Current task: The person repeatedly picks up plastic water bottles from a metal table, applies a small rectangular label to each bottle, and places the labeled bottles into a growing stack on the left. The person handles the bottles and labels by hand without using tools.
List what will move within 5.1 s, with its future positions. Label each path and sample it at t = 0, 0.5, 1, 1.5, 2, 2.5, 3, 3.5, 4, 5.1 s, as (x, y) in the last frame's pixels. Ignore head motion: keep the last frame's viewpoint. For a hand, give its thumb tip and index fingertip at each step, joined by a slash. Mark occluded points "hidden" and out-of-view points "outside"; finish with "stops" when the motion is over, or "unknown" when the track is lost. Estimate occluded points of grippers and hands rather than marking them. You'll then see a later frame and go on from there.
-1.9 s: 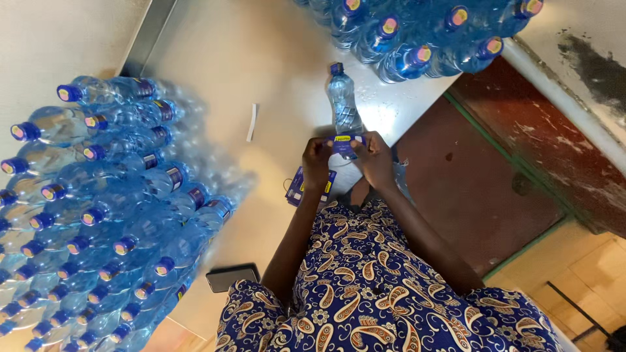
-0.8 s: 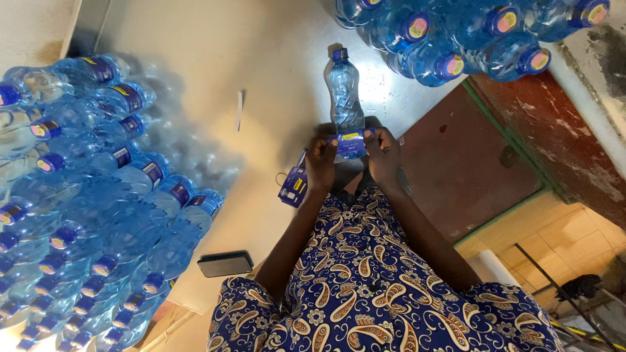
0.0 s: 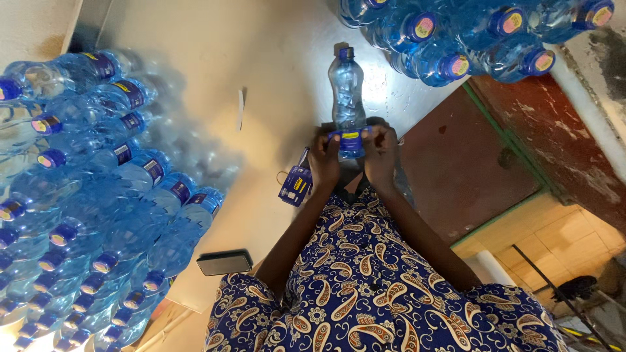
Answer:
clear blue water bottle: (348, 100) (350, 102) (357, 105) (331, 116) (168, 141) (145, 141) stops
blue and yellow label: (350, 141) (349, 140) (361, 127) (346, 144) (197, 138) (171, 136) stops
blue and yellow label: hidden hidden hidden hidden hidden hidden (303, 176) (310, 176) (335, 163) (346, 163)
left hand: (340, 136)/(338, 147) (338, 133)/(336, 133) (344, 120)/(345, 109) (329, 122)/(327, 108) (186, 132)/(147, 143) (164, 134)/(138, 157) (274, 146)/(266, 141) (303, 154)/(304, 154) (327, 165)/(328, 162) (339, 162)/(341, 165)
right hand: (365, 133)/(369, 138) (364, 122)/(366, 125) (380, 110)/(353, 117) (352, 126)/(350, 131) (335, 153)/(334, 143) (300, 175)/(306, 161) (305, 164)/(305, 161) (320, 157)/(317, 157) (351, 152)/(341, 141) (353, 162)/(356, 150)

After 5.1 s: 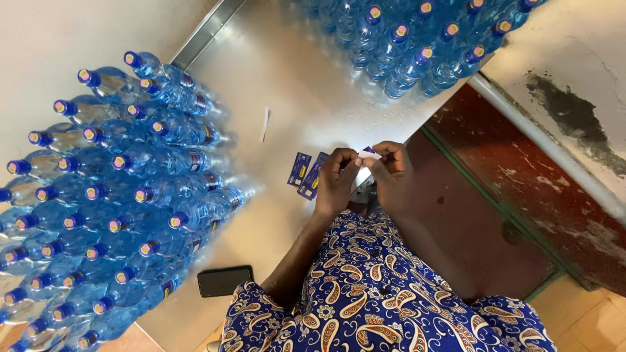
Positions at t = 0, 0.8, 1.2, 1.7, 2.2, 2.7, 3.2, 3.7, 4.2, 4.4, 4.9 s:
clear blue water bottle: (407, 75) (407, 75) (407, 75) (407, 75) (407, 75) (407, 86) (367, 135) (373, 128) stops
blue and yellow label: (366, 164) (375, 176) (366, 177) (420, 158) (401, 185) (414, 178) (368, 150) (363, 158) (369, 155) stops
left hand: (359, 162)/(361, 166) (375, 175)/(375, 171) (355, 159)/(360, 163) (405, 194)/(405, 178) (405, 186)/(406, 176) (424, 92)/(401, 75) (368, 128)/(355, 127) (352, 145)/(352, 150) (356, 146)/(353, 152) stops
right hand: (372, 163)/(375, 153) (383, 176)/(386, 172) (377, 178)/(383, 176) (430, 184)/(437, 171) (412, 175)/(413, 166) (431, 181)/(437, 181) (379, 150)/(383, 152) (372, 160)/(376, 162) (385, 155)/(385, 161) stops

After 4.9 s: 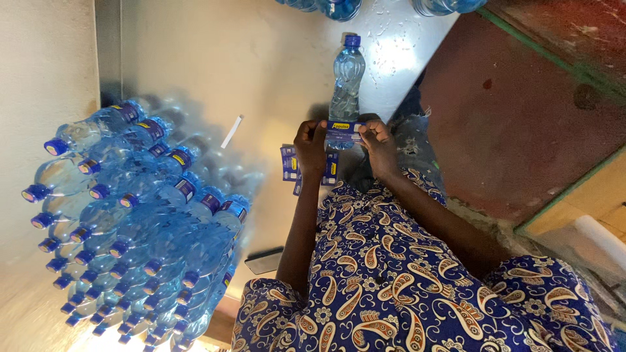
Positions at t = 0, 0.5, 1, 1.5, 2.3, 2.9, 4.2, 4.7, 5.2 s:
clear blue water bottle: (346, 90) (346, 91) (340, 90) (347, 88) (293, 154) (160, 167) (151, 148) stops
blue and yellow label: (343, 131) (342, 130) (343, 127) (355, 116) (317, 173) (175, 164) (166, 149) stops
blue and yellow label: hidden hidden hidden hidden hidden (285, 165) (284, 162) (280, 162) (295, 154)
left hand: (326, 123)/(326, 130) (325, 120)/(326, 125) (326, 115)/(332, 109) (348, 111)/(346, 90) (317, 173)/(307, 150) (190, 143)/(152, 170) (291, 153)/(275, 149) (279, 152)/(281, 153) (310, 160)/(300, 150)
right hand: (358, 124)/(362, 129) (356, 122)/(357, 125) (358, 105)/(356, 97) (364, 101)/(346, 112) (324, 152)/(321, 152) (345, 144)/(344, 140) (300, 161)/(304, 144) (317, 155)/(319, 141) (300, 145)/(300, 135)

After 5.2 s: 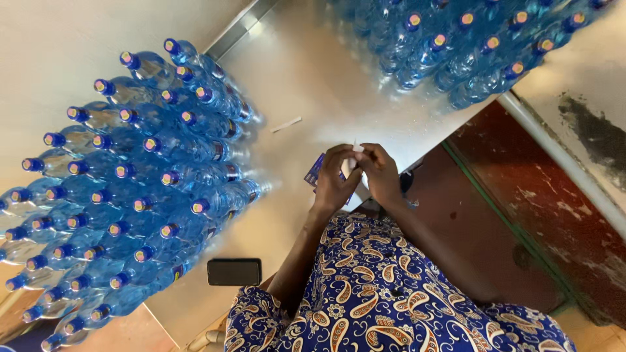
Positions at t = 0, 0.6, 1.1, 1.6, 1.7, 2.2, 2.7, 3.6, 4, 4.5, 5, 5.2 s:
clear blue water bottle: (419, 65) (419, 65) (419, 65) (419, 65) (419, 65) (419, 65) (419, 65) (428, 62) (388, 102) (378, 107) stops
blue and yellow label: (352, 163) (372, 176) (379, 170) (376, 177) (390, 177) (382, 173) (447, 151) (423, 175) (400, 170) (395, 131) (373, 140) (369, 147)
left hand: (360, 175)/(357, 162) (368, 167)/(370, 169) (372, 162)/(375, 163) (381, 162)/(376, 158) (388, 171)/(386, 168) (372, 155)/(375, 157) (423, 199)/(420, 183) (448, 70)/(404, 47) (379, 111)/(372, 90) (345, 131)/(342, 121) (340, 134)/(353, 125) (362, 145)/(352, 136)
right hand: (356, 159)/(355, 152) (380, 162)/(377, 162) (380, 170)/(389, 158) (400, 189)/(398, 177) (404, 181)/(402, 169) (400, 171)/(397, 170) (462, 180)/(459, 172) (437, 177)/(439, 178) (406, 166)/(406, 174) (412, 131)/(414, 131) (388, 141)/(391, 142) (378, 149)/(382, 149)

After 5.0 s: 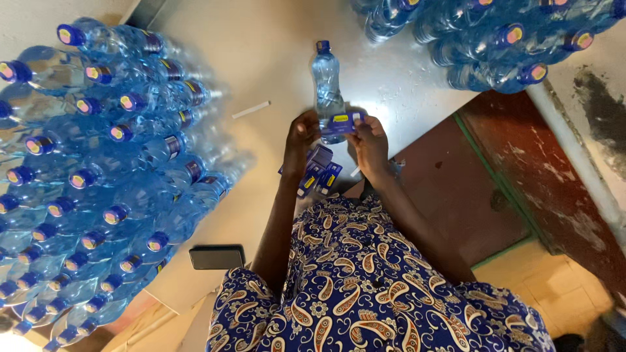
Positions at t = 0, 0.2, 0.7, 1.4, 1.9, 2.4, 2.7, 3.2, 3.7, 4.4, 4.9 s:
clear blue water bottle: (329, 90) (329, 90) (329, 90) (329, 90) (329, 90) (340, 92) (345, 90) (334, 91) (291, 107) (279, 126) (295, 124)
blue and yellow label: (340, 122) (337, 130) (334, 131) (342, 135) (341, 135) (339, 131) (348, 124) (341, 133) (319, 155) (315, 170) (334, 157)
left hand: (304, 121)/(318, 107) (330, 128)/(319, 119) (317, 128)/(318, 125) (326, 130)/(326, 128) (327, 128)/(325, 125) (323, 121)/(326, 113) (328, 111)/(333, 105) (325, 112)/(337, 101) (287, 148)/(320, 103) (285, 159)/(306, 105) (322, 135)/(314, 101)
right hand: (357, 120)/(360, 120) (348, 130)/(352, 129) (351, 128)/(349, 131) (362, 131)/(358, 135) (360, 130)/(356, 130) (363, 113)/(357, 112) (365, 109)/(359, 108) (361, 112)/(354, 116) (339, 126)/(335, 130) (340, 149)/(328, 146) (366, 147)/(334, 141)

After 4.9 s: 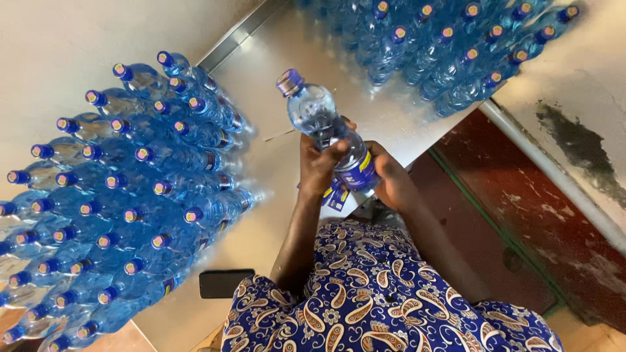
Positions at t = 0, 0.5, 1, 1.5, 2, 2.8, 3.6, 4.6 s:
clear blue water bottle: (329, 132) (331, 127) (329, 130) (305, 136) (224, 157) (217, 156) stops
blue and yellow label: (356, 170) (360, 170) (355, 172) (335, 173) hidden hidden hidden hidden
blue and yellow label: hidden hidden hidden hidden (311, 179) (314, 176) (338, 170) (365, 176)
left hand: (347, 149)/(342, 122) (358, 138)/(313, 105) (358, 139)/(318, 115) (332, 141)/(293, 118) (232, 150)/(196, 155) (325, 176)/(309, 167) (349, 175)/(342, 163) (352, 162)/(356, 164)
right hand: (386, 162)/(357, 157) (340, 188)/(350, 137) (339, 196)/(344, 148) (325, 206)/(333, 158) (358, 192)/(360, 173) (333, 180)/(343, 172) (340, 161)/(337, 157) (365, 167)/(371, 153)

